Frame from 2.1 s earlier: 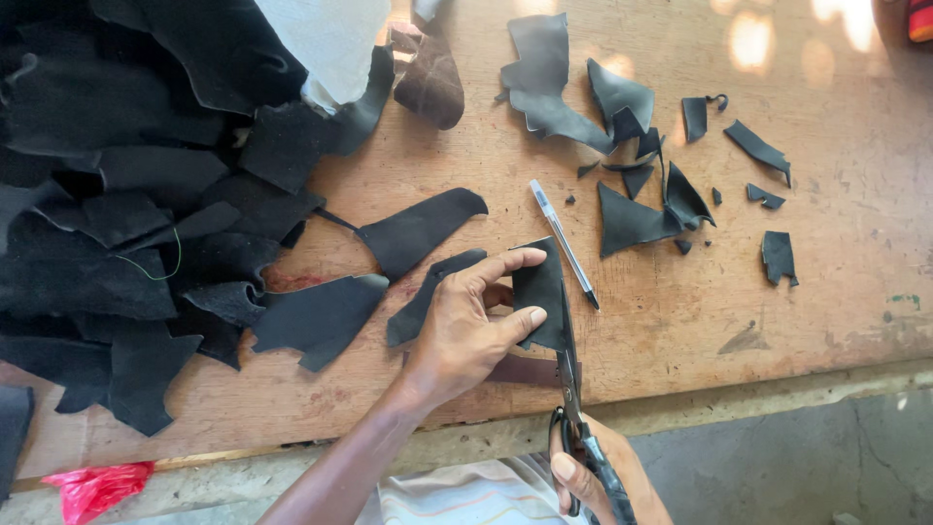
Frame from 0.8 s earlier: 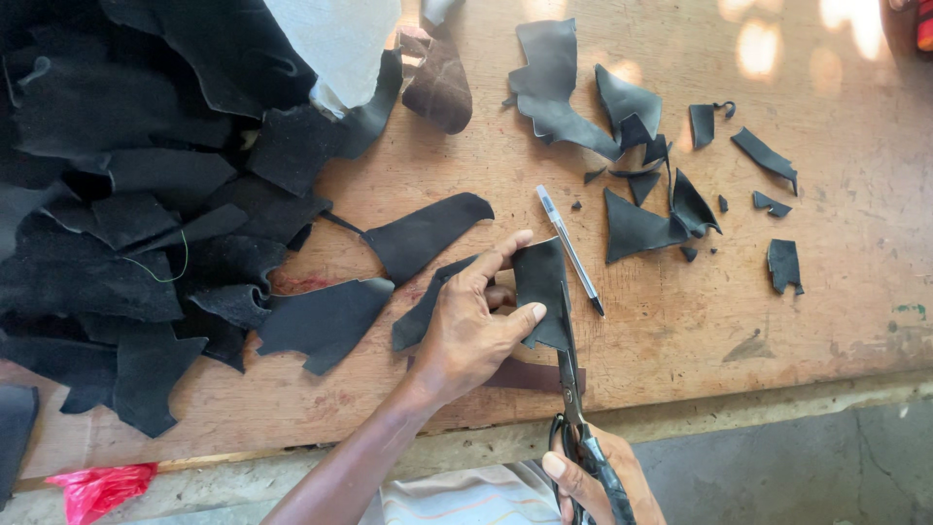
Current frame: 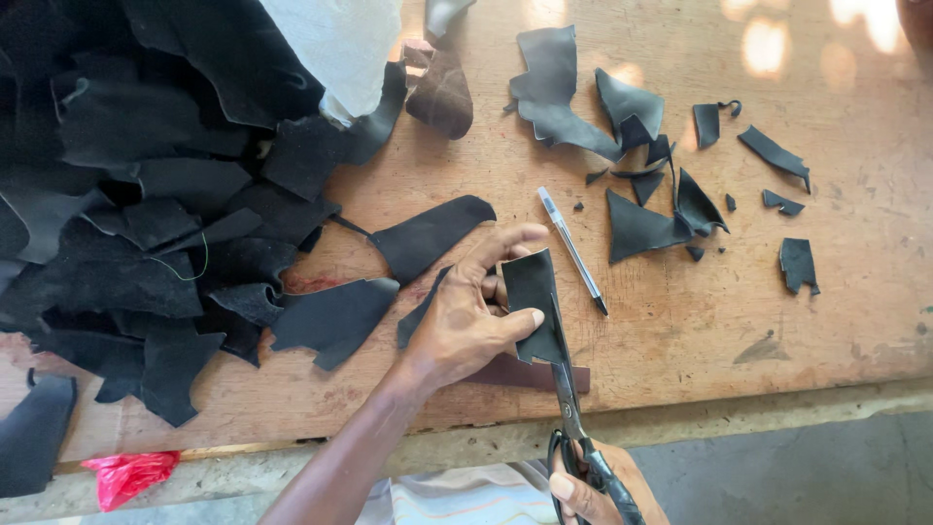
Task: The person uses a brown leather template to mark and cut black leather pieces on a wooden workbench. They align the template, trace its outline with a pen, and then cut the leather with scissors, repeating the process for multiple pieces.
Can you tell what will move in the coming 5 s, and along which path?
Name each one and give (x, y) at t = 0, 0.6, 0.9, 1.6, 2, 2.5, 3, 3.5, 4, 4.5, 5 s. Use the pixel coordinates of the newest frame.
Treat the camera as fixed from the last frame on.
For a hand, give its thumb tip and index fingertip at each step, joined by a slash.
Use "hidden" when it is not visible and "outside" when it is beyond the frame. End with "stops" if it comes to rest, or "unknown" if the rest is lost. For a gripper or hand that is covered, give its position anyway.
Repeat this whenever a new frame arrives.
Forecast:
black-handled scissors: (573, 426) (578, 426) (578, 422) (579, 425) (584, 427) (587, 424) (583, 422) (588, 424) (608, 436) (615, 427) (615, 423)
black leather piece: (532, 303) (547, 310) (548, 305) (550, 301) (556, 315) (564, 324) (563, 317) (566, 321) (604, 351) (602, 347) (608, 340)
left hand: (539, 321)/(547, 236) (544, 312)/(560, 256) (546, 309)/(556, 252) (549, 307)/(559, 248) (556, 324)/(568, 264) (562, 331)/(576, 269) (565, 325)/(574, 263) (564, 322)/(568, 275) (601, 345)/(607, 303) (591, 322)/(603, 294) (592, 327)/(602, 287)
right hand: (557, 479)/(571, 491) (559, 474)/(579, 489) (558, 470)/(584, 487) (553, 471)/(587, 490) (566, 472)/(585, 490) (565, 470)/(582, 485) (558, 469)/(586, 487) (573, 477)/(591, 494) (597, 476)/(600, 493) (603, 463)/(597, 475) (599, 459)/(600, 477)

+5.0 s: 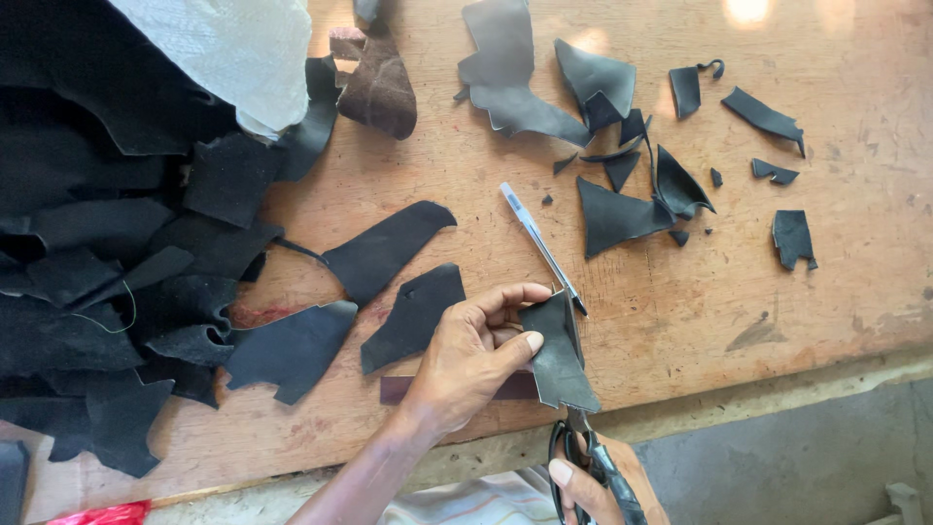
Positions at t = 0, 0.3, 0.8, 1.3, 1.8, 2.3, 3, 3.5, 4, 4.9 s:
black-handled scissors: (579, 424) (580, 426) (578, 426) (573, 424) (600, 429) (587, 449) (584, 444) (586, 441) (589, 442) (623, 436)
black leather piece: (557, 351) (559, 353) (559, 353) (564, 351) (527, 350) (506, 364) (511, 370) (511, 366) (511, 365) (532, 354)
left hand: (539, 340)/(549, 295) (543, 341)/(553, 296) (543, 343)/(553, 297) (550, 345)/(556, 297) (544, 331)/(553, 317) (529, 342)/(538, 354) (537, 346)/(544, 362) (538, 340)/(544, 356) (536, 339)/(545, 354) (547, 351)/(559, 328)
right hand: (560, 466)/(566, 479) (558, 467)/(565, 477) (553, 468)/(568, 480) (541, 464)/(559, 478) (589, 498)/(589, 491) (577, 511)/(590, 514) (562, 496)/(590, 506) (566, 499)/(593, 505) (557, 489)/(596, 507) (588, 502)/(610, 493)

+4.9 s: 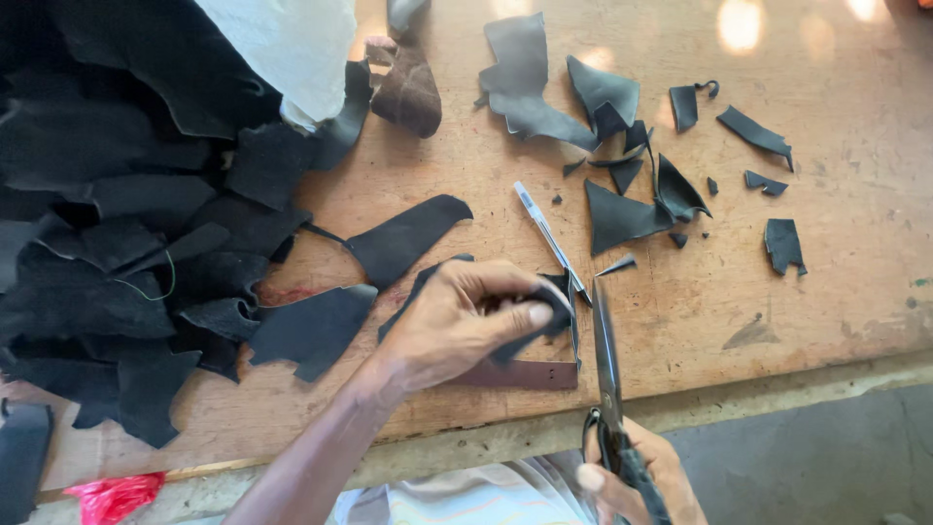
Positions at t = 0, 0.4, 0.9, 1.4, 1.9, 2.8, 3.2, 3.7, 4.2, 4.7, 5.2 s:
black-handled scissors: (612, 417) (606, 407) (598, 410) (585, 412) (580, 415) (583, 425) (590, 417) (593, 421) (629, 414) (598, 422) (613, 414)
black leather piece: (531, 324) (553, 271) (536, 282) (542, 296) (540, 288) (553, 309) (561, 324) (577, 337) (555, 333) (545, 343) (552, 343)
left hand: (544, 320)/(555, 302) (526, 284)/(524, 261) (543, 316)/(545, 271) (547, 330)/(544, 283) (547, 324)/(545, 275) (561, 347)/(560, 297) (565, 368)/(566, 315) (580, 384)/(586, 334) (551, 350)/(567, 330) (572, 365)/(567, 347) (565, 361)/(570, 348)
right hand: (579, 475)/(600, 472) (592, 465)/(582, 458) (578, 459)/(581, 464) (567, 461)/(573, 470) (558, 459)/(576, 476) (549, 460)/(574, 480) (566, 452)/(581, 468) (559, 453)/(578, 467) (599, 471)/(604, 462) (589, 482)/(592, 485) (576, 466)/(609, 479)

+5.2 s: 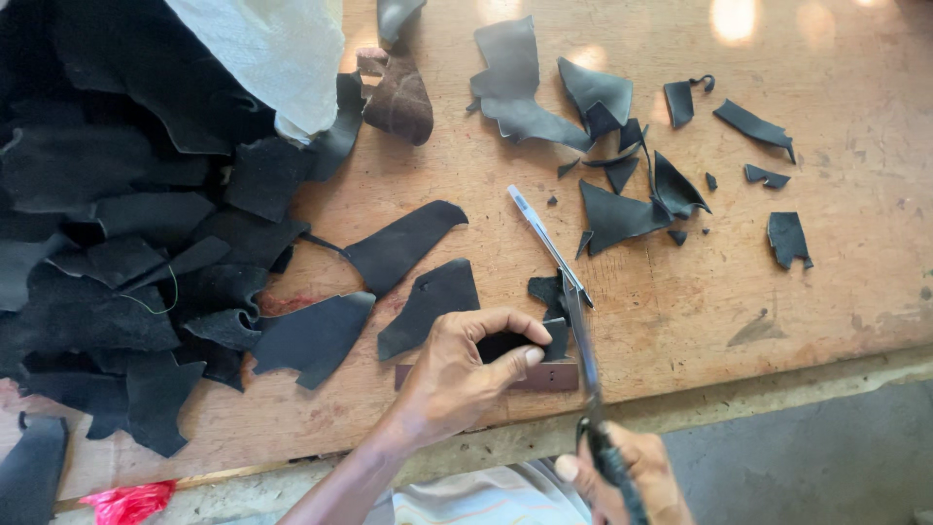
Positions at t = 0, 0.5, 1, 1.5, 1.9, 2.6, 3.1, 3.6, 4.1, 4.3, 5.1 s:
black-handled scissors: (595, 411) (581, 251) (704, 247) (655, 232) (636, 231) (687, 392) (634, 415) (633, 413) stops
black leather piece: (522, 343) (503, 290) (537, 283) (537, 283) (537, 283) (537, 283) hidden hidden hidden hidden hidden
black leather piece: (430, 302) (430, 302) (430, 302) (479, 283) (472, 283) (476, 220) (545, 252) (578, 262) (569, 267) (567, 267) (575, 265)
ballpoint pen: (548, 245) (548, 245) (604, 258) (629, 243) (680, 257) stops
black leather offcut with thin tail: (548, 293) (548, 293) (651, 272) hidden hidden (735, 313) stops
left hand: (536, 361)/(542, 347) (503, 302)/(505, 280) (474, 230)/(476, 219) (485, 320)/(444, 268) (469, 306)/(436, 270) (448, 211)/(406, 171) (546, 278)/(487, 190) (585, 304)/(559, 223) (591, 297)/(578, 264) (592, 297)/(576, 263) (599, 296)/(582, 261)
right hand: (558, 463)/(591, 476) (545, 304)/(597, 291) (656, 300)/(706, 297) (628, 276)/(654, 256) (625, 265)/(650, 241) (662, 454)/(652, 417) (626, 485)/(618, 459) (629, 479)/(619, 468) (617, 458)/(613, 460) (616, 454)/(615, 459) (609, 453)/(623, 467)

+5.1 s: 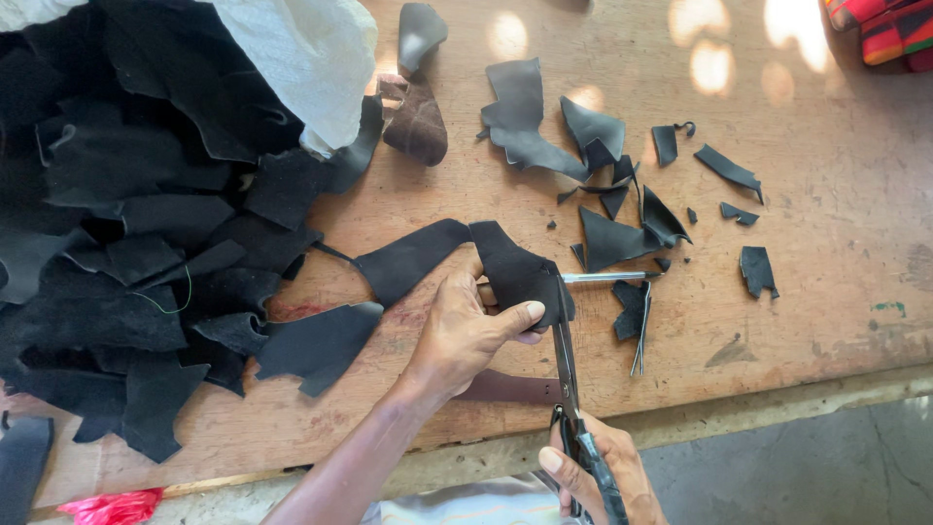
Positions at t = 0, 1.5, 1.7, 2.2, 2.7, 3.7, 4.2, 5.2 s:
black-handled scissors: (570, 410) (582, 414) (583, 414) (586, 418) stops
black leather piece: (516, 277) (547, 286) (549, 287) (548, 290) (551, 292) (550, 293) (556, 305) (557, 305)
left hand: (540, 306)/(528, 276) (548, 321)/(538, 286) (551, 320)/(539, 286) (551, 325)/(543, 288) (548, 321)/(544, 293) (549, 314)/(553, 292) (557, 328)/(564, 303) (556, 314)/(573, 312)
right hand: (545, 450)/(560, 466) (575, 466)/(572, 462) (574, 466)/(572, 463) (581, 476)/(581, 472) (578, 476)/(585, 483) (559, 473)/(582, 487) (576, 470)/(580, 477) (554, 466)/(576, 480)

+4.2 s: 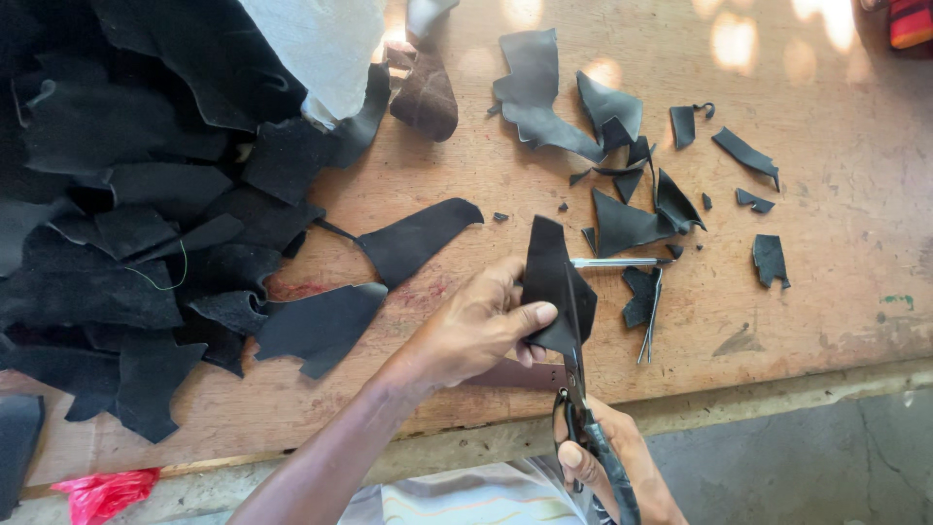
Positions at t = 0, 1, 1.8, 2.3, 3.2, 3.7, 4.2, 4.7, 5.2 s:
black-handled scissors: (577, 398) (576, 401) (578, 393) (578, 392) (594, 402) (632, 399) (606, 416) (603, 421) (632, 399)
black leather piece: (551, 284) (551, 285) (565, 299) (564, 298) (592, 317) (564, 328) (529, 348) (531, 353) (562, 312)
left hand: (551, 307)/(559, 283) (550, 293)/(567, 292) (563, 322)/(554, 283) (565, 319)/(560, 259) (594, 342)/(593, 277) (581, 327)/(565, 284) (562, 330)/(566, 327) (564, 332)/(569, 330) (544, 317)/(546, 295)
right hand: (564, 444)/(568, 452) (543, 441)/(565, 455) (561, 434)/(559, 445) (550, 424)/(560, 439) (561, 421)/(571, 436) (592, 446)/(603, 436) (598, 477)/(610, 477) (589, 468)/(617, 489) (618, 458)/(602, 443)

